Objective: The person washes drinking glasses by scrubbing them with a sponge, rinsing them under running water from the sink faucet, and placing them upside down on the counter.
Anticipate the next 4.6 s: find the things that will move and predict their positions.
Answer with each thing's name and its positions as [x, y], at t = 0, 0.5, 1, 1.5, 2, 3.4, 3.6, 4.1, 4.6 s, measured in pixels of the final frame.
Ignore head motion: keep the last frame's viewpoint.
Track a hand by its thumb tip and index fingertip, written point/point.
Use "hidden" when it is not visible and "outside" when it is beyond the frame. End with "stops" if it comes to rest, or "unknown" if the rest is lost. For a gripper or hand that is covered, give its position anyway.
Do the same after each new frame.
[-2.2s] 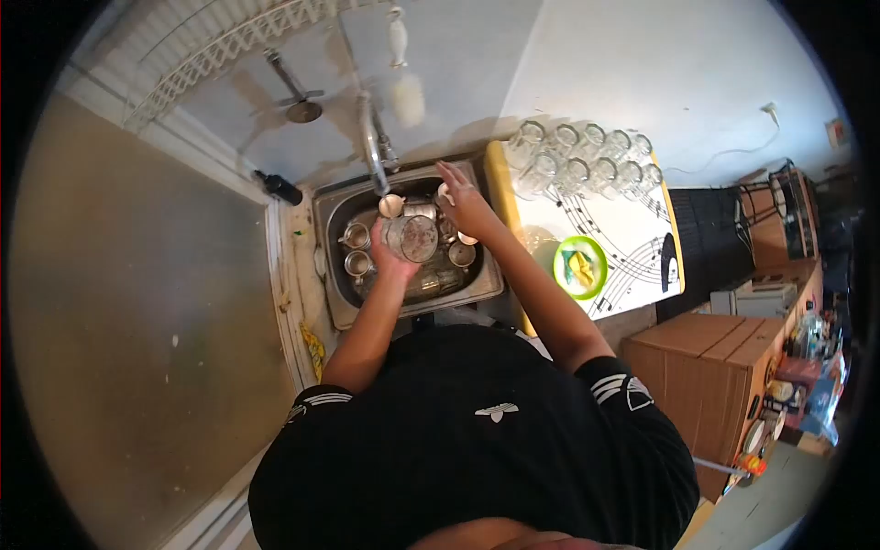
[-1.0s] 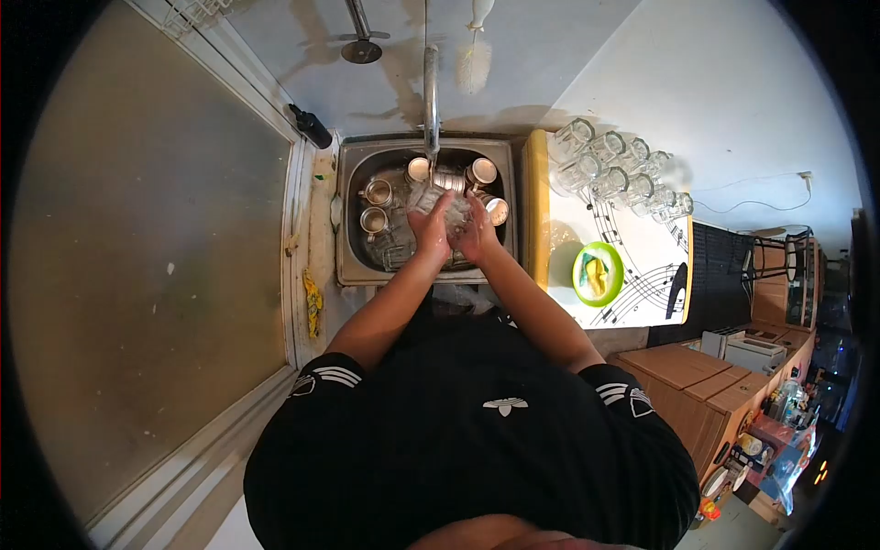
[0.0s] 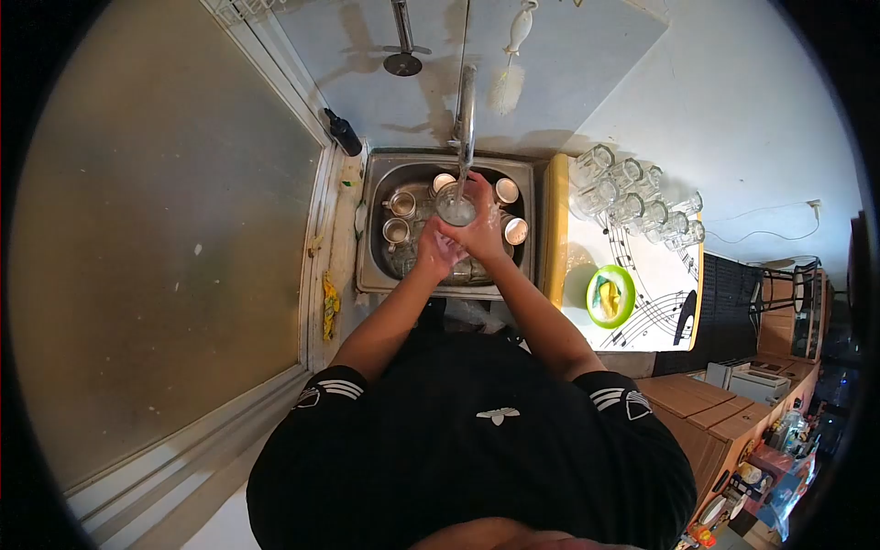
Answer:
clear drinking glass: [455, 209] [446, 216] [421, 204] [456, 198] [452, 198] [460, 212] [470, 214] [472, 207] [466, 202]
left hand: [432, 214]/[453, 215] [423, 205]/[445, 207] [419, 206]/[408, 196] [426, 203]/[445, 203] [438, 196]/[464, 192] [438, 202]/[455, 212] [459, 202]/[461, 211] [467, 178]/[469, 182] [463, 211]/[471, 209]
right hand: [438, 221]/[472, 172] [442, 207]/[468, 176] [438, 174]/[425, 177] [447, 206]/[488, 161] [439, 215]/[486, 158] [460, 188]/[475, 197] [493, 193]/[476, 194] [483, 182]/[496, 188] [477, 184]/[495, 174]

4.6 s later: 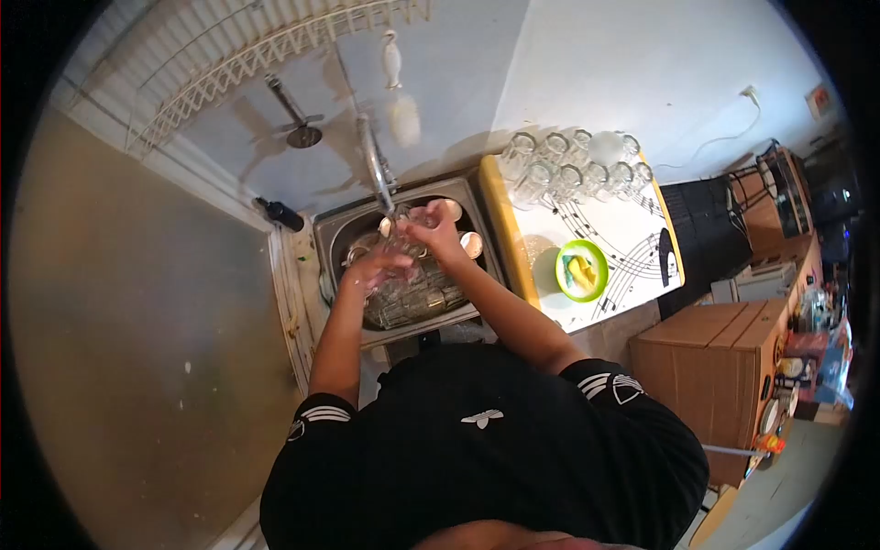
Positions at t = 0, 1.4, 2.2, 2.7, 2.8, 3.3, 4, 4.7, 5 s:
clear drinking glass: [407, 241] [407, 241] [364, 256] [381, 254] [383, 253] [394, 246] [395, 247] [390, 262] [375, 268]
left hand: [406, 251]/[415, 245] [395, 227]/[411, 226] [348, 248]/[353, 245] [381, 243]/[371, 245] [381, 244]/[368, 246] [362, 259]/[375, 239] [378, 278]/[385, 275] [381, 269]/[388, 273] [385, 271]/[362, 277]
right hand: [410, 221]/[425, 204] [409, 248]/[418, 226] [368, 235]/[373, 227] [392, 221]/[390, 237] [390, 226]/[388, 237] [383, 269]/[390, 222] [393, 267]/[394, 219] [394, 228]/[385, 249] [389, 223]/[377, 246]

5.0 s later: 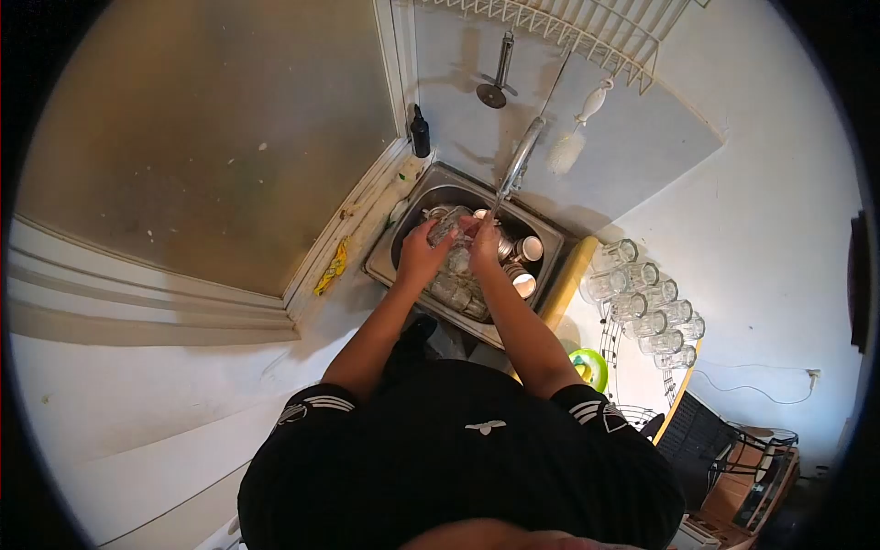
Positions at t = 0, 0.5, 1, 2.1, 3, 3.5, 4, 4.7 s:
clear drinking glass: [450, 228] [478, 231] [492, 232] [480, 229] [478, 255] [477, 233] [476, 239] [475, 241]
left hand: [456, 234]/[435, 224] [482, 267]/[481, 218] [485, 258]/[495, 213] [483, 255]/[487, 218] [475, 231]/[491, 250] [475, 221]/[495, 233] [472, 228]/[487, 240] [470, 237]/[488, 251]
right hand: [489, 210]/[465, 217] [465, 239]/[481, 244] [464, 246]/[479, 242] [458, 216]/[475, 223] [482, 221]/[487, 235] [468, 218]/[496, 206] [458, 242]/[476, 241] [454, 243]/[472, 249]

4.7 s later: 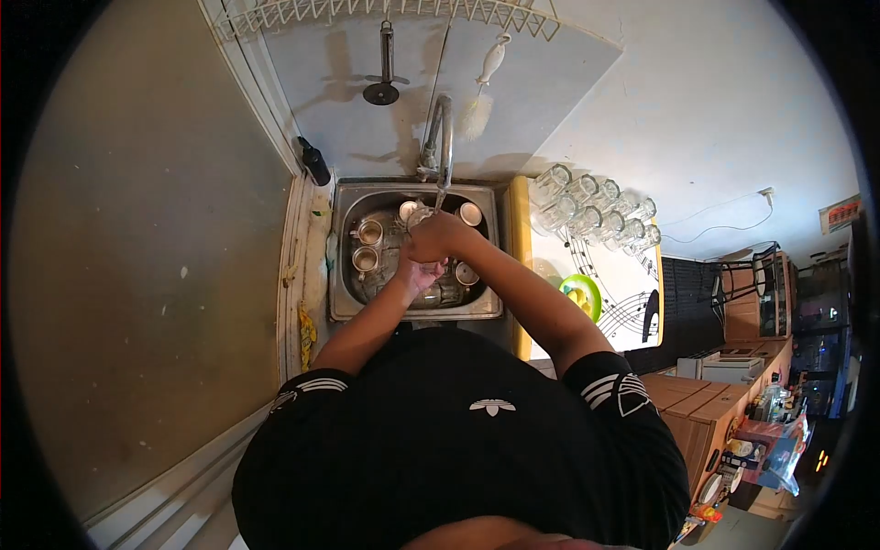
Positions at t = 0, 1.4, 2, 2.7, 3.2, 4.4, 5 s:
clear drinking glass: [425, 239] [429, 236] [428, 244] [424, 245] [411, 254] [437, 234] [430, 234]
left hand: [415, 236]/[437, 240] [415, 231]/[438, 238] [419, 237]/[437, 243] [411, 241]/[434, 242] [392, 261]/[409, 263] [421, 231]/[439, 232] [385, 223]/[395, 229]
right hand: [413, 254]/[430, 249] [408, 242]/[425, 238] [413, 247]/[426, 242] [403, 227]/[419, 229] [416, 217]/[412, 221] [430, 242]/[456, 209] [420, 248]/[447, 206]

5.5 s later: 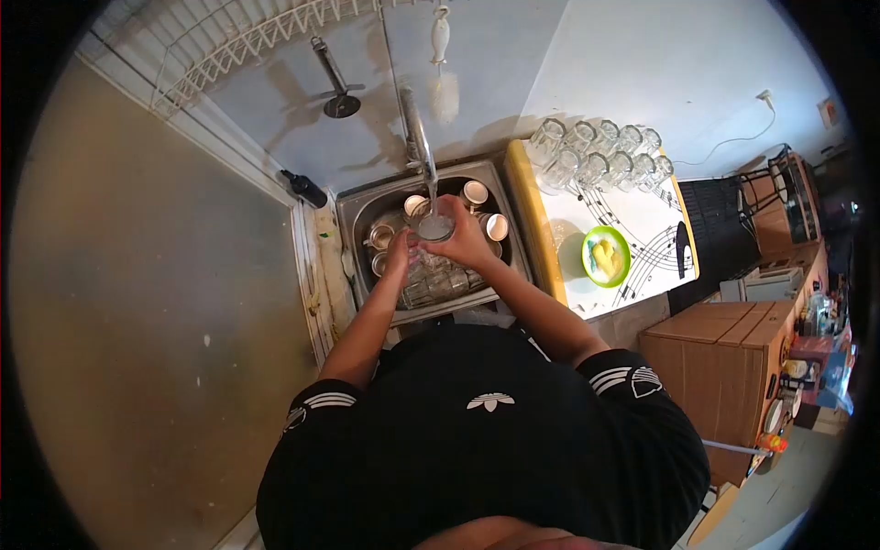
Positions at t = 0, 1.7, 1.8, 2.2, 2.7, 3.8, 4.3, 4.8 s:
left hand: [403, 228]/[412, 229] [422, 215]/[456, 219] [415, 212]/[454, 207] [406, 216]/[440, 214] [407, 223]/[443, 228] [411, 223]/[448, 231] [419, 233]/[440, 235] [443, 226]/[462, 227]
right hand: [423, 242]/[443, 198] [423, 230]/[445, 192] [425, 230]/[449, 193] [419, 213]/[450, 195] [445, 212]/[441, 228] [417, 220]/[441, 210] [420, 244]/[445, 199] [431, 249]/[460, 191]

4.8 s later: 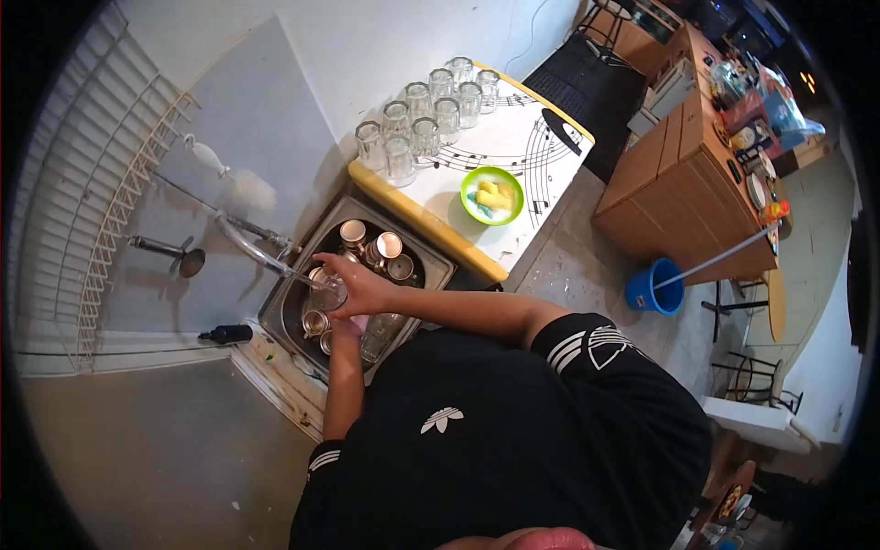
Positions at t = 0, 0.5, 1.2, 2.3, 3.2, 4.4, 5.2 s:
clear drinking glass: [330, 296] [328, 296] [357, 308] [344, 296] [343, 291] [351, 291] [343, 292]
left hand: [340, 284]/[357, 270] [330, 291]/[346, 276] [341, 303]/[363, 293] [317, 297]/[351, 291] [317, 285]/[324, 286] [327, 279]/[325, 281] [324, 283]/[315, 285]
right hand: [333, 317]/[318, 256] [333, 318]/[316, 266] [333, 320]/[332, 286] [324, 288]/[343, 264] [344, 269]/[345, 275] [352, 265]/[357, 277] [347, 268]/[350, 286]

